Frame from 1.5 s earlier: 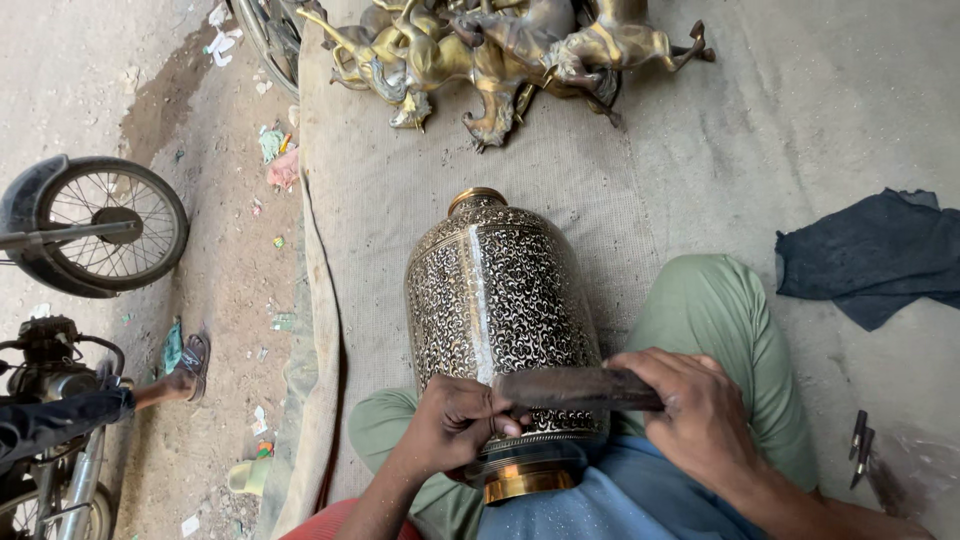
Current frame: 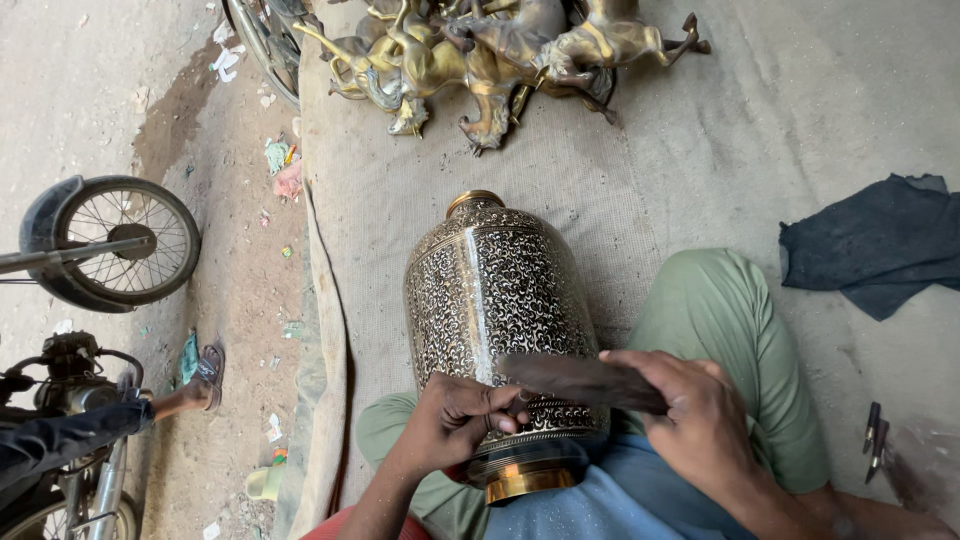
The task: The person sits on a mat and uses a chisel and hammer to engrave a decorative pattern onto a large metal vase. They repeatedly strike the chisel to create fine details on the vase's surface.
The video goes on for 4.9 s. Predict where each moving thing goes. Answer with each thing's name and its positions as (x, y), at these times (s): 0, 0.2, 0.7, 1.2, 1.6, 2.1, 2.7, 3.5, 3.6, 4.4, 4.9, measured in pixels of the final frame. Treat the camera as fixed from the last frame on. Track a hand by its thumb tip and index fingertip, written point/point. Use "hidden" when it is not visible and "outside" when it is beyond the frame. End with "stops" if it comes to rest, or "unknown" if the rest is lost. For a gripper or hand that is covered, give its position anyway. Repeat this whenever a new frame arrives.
wooden mallet stick: (607, 382) (611, 372) (625, 386) (660, 339) (674, 336) (623, 386) (685, 363) (675, 375) (636, 377) (687, 345) (632, 383)
small metal chisel: (518, 403) (525, 399) (529, 399) (535, 391) (540, 389) (533, 398) (541, 400) stops
left hand: (500, 412)/(527, 391) (505, 416)/(533, 388) (523, 415)/(540, 391) (521, 409)/(541, 374) (527, 414)/(539, 392) (531, 416)/(537, 409) (525, 414)/(546, 390) (521, 410)/(547, 389) (524, 410)/(551, 391) (524, 412)/(553, 373) (522, 413)/(553, 386)
right hand: (636, 402)/(613, 360) (654, 395)/(629, 354) (664, 402)/(641, 356) (639, 385)/(635, 342) (636, 391)/(637, 344) (650, 399)/(633, 366) (649, 404)/(654, 357) (646, 398)/(646, 361) (663, 404)/(652, 366) (646, 380)/(646, 342) (658, 402)/(638, 361)

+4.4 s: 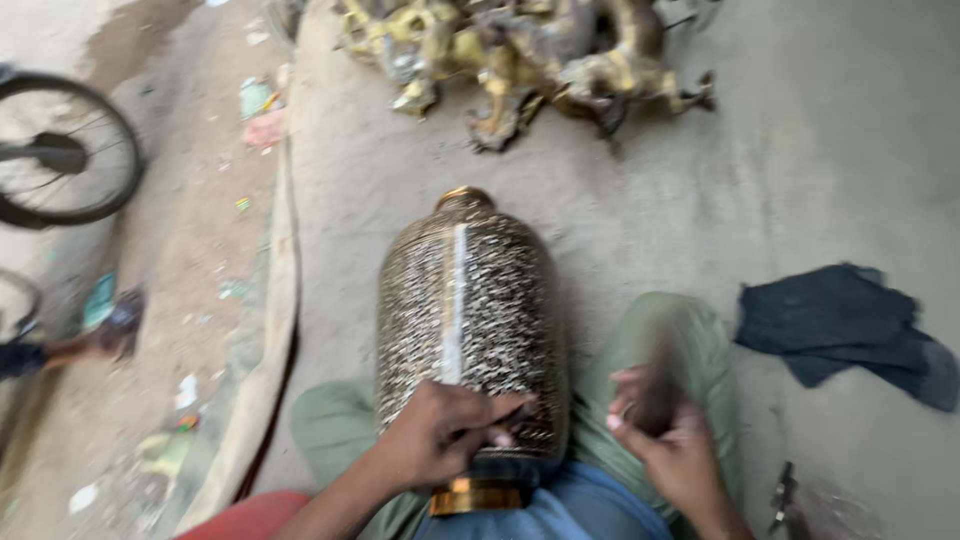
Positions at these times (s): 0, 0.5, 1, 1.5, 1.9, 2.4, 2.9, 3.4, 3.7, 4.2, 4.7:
wooden mallet stick: (657, 390) (596, 416) (633, 412) (598, 433) (641, 421) (598, 412) (600, 430) (658, 392) (599, 425) (612, 417) (657, 403)
left hand: (492, 430)/(531, 397) (488, 431)/(527, 409) (487, 437)/(525, 409) (482, 438)/(522, 421) (483, 433)/(526, 420) (482, 435)/(533, 416) (486, 438)/(530, 430) (500, 440)/(535, 405) stops
right hand: (611, 416)/(618, 379) (617, 439)/(607, 397) (596, 444)/(609, 401) (618, 455)/(612, 416) (605, 438)/(619, 405) (618, 447)/(619, 405) (614, 451)/(613, 423) (617, 431)/(618, 392) (628, 441)/(615, 404) (610, 445)/(616, 400) (607, 443)/(616, 401)

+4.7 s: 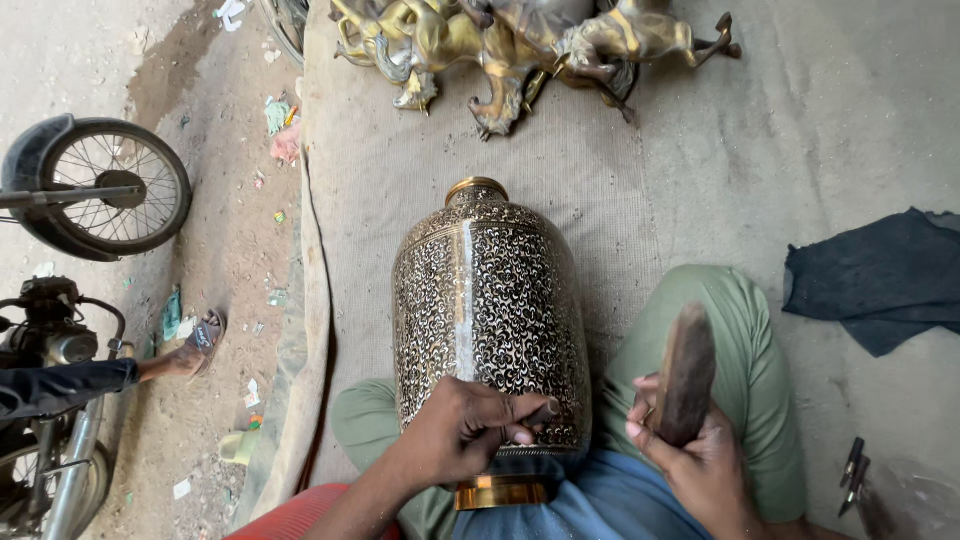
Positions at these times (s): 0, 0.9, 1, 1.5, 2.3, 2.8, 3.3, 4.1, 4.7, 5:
engraved black and brass vase: (490, 337) (490, 337) (490, 337) (490, 337) (475, 353) (466, 352) stops
wooden mallet stick: (684, 384) (624, 419) (627, 400) (689, 410) (591, 394) (577, 331) (519, 358) (509, 344) (521, 347) (509, 402)
small metal chisel: (540, 414) (539, 416) (552, 417) (558, 420) (335, 396) (460, 450) (451, 465) (452, 457) (453, 456) (452, 480)
left hand: (496, 431)/(544, 401) (503, 428)/(547, 414) (498, 432)/(553, 409) (505, 433)/(545, 434) (357, 402)/(331, 379) (466, 468)/(444, 429) (451, 483)/(440, 452) (455, 475)/(441, 448) (457, 474)/(438, 441) (450, 482)/(435, 441)
right hand: (634, 429)/(640, 385) (653, 441)/(646, 397) (656, 439)/(648, 390) (639, 431)/(660, 423) (585, 452)/(590, 406) (581, 391)/(583, 325) (537, 394)/(506, 367) (538, 370)/(493, 339) (529, 382)/(502, 336) (559, 373)/(495, 364)

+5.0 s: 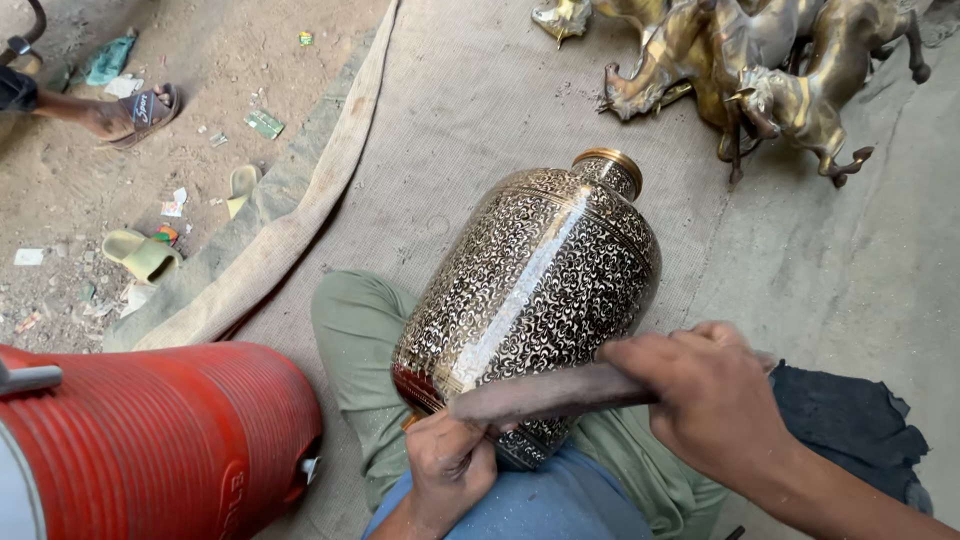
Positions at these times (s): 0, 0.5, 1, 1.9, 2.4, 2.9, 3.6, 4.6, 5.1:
wooden mallet stick: (593, 387) (595, 393) (594, 355) (573, 332) (588, 301) (561, 358) (597, 355) (597, 252) (563, 328)
small metal chisel: (494, 428) (495, 424) (485, 406) (485, 394) (485, 392) (480, 406) (492, 397) (464, 389) (469, 389)
left hand: (479, 425)/(503, 385) (483, 428)/(509, 404) (480, 416)/(489, 386) (486, 405)/(485, 384) (482, 403)/(484, 372) (484, 402)/(484, 378) (485, 408)/(491, 385) (475, 397)/(473, 371) (474, 395)/(475, 370)
right hand: (657, 387)/(604, 347) (653, 409)/(607, 359) (651, 377)/(596, 326) (631, 338)/(575, 298) (605, 340)/(591, 279) (634, 357)/(572, 304) (660, 370)/(605, 310) (603, 338)/(594, 288) (615, 322)/(557, 284)

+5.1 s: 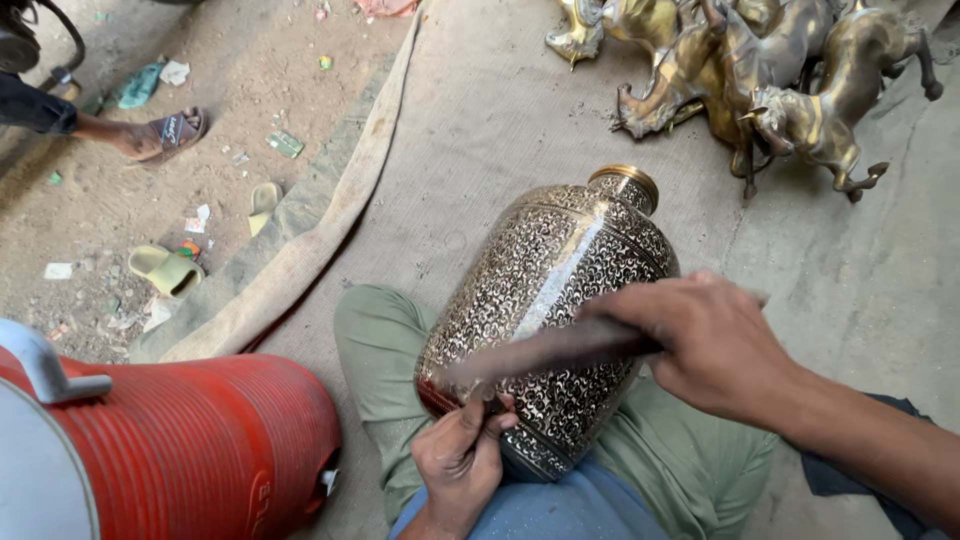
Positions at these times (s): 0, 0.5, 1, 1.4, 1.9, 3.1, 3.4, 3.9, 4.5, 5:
wooden mallet stick: (585, 345) (586, 294) (584, 353) (576, 364) (580, 357) (577, 266) (568, 339) (567, 292) (561, 339) (589, 324)
small metal chisel: (490, 405) (490, 398) (490, 407) (490, 412) (493, 399) (484, 389) (484, 398) (485, 388) (486, 392) (476, 385)
left hand: (495, 411)/(498, 386) (497, 408)/(494, 383) (494, 408)/(494, 388) (495, 411)/(489, 371) (497, 410)/(497, 392) (491, 400)/(483, 366) (493, 399)/(481, 361) (492, 399)/(477, 364) (490, 394)/(490, 367) (484, 392)/(470, 351)
right hand: (636, 339)/(579, 302) (616, 350)/(598, 297) (637, 348)/(577, 311) (634, 361)/(573, 323) (639, 379)/(580, 320) (600, 339)/(584, 285) (629, 342)/(574, 308) (616, 344)/(573, 289) (628, 342)/(569, 304) (671, 331)/(605, 292)

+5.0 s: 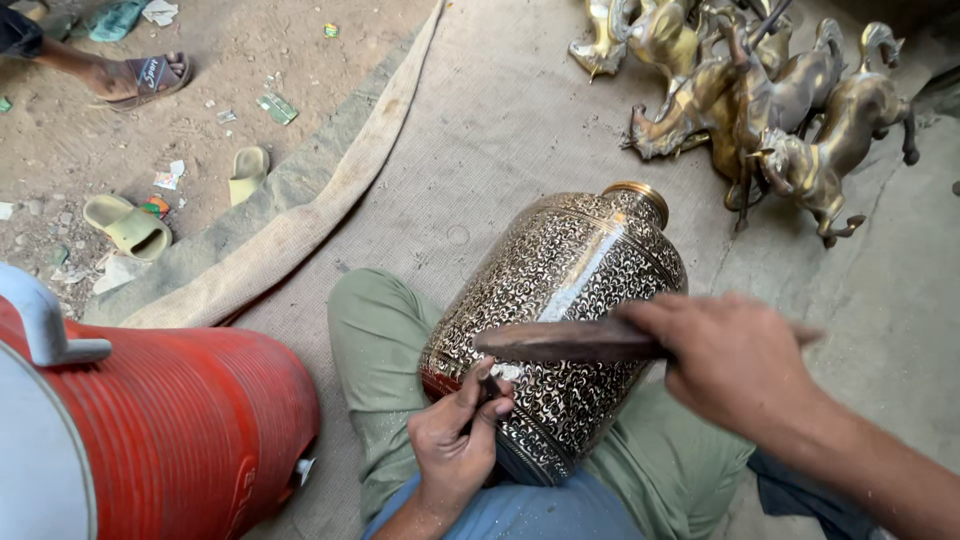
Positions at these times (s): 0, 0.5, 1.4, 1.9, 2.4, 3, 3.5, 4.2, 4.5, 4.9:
engraved black and brass vase: (555, 330) (555, 330) (555, 330) (555, 330) (555, 330) (549, 335) (566, 345) (581, 346) stops
wooden mallet stick: (607, 341) (590, 338) (562, 313) (568, 298) (579, 351) (670, 372) (638, 416) (714, 400) (634, 402) (631, 447)
small metal chisel: (489, 388) (486, 390) (473, 386) (471, 388) (466, 388) (425, 262) (461, 247) (501, 408) (535, 441) (531, 444)
left hand: (495, 396)/(488, 354) (494, 398)/(484, 355) (485, 398)/(478, 361) (484, 400)/(479, 367) (479, 396)/(477, 368) (444, 241)/(435, 212) (475, 246)/(471, 206) (503, 425)/(494, 366) (517, 447)/(556, 418) (499, 444)/(526, 439)
right hand: (690, 356)/(627, 310) (661, 343)/(623, 316) (621, 349)/(591, 294) (618, 351)/(594, 302) (630, 366)/(590, 324) (625, 391)/(638, 398) (620, 400)/(602, 398) (653, 420)/(683, 391) (679, 448)/(658, 382) (691, 464)/(669, 427)

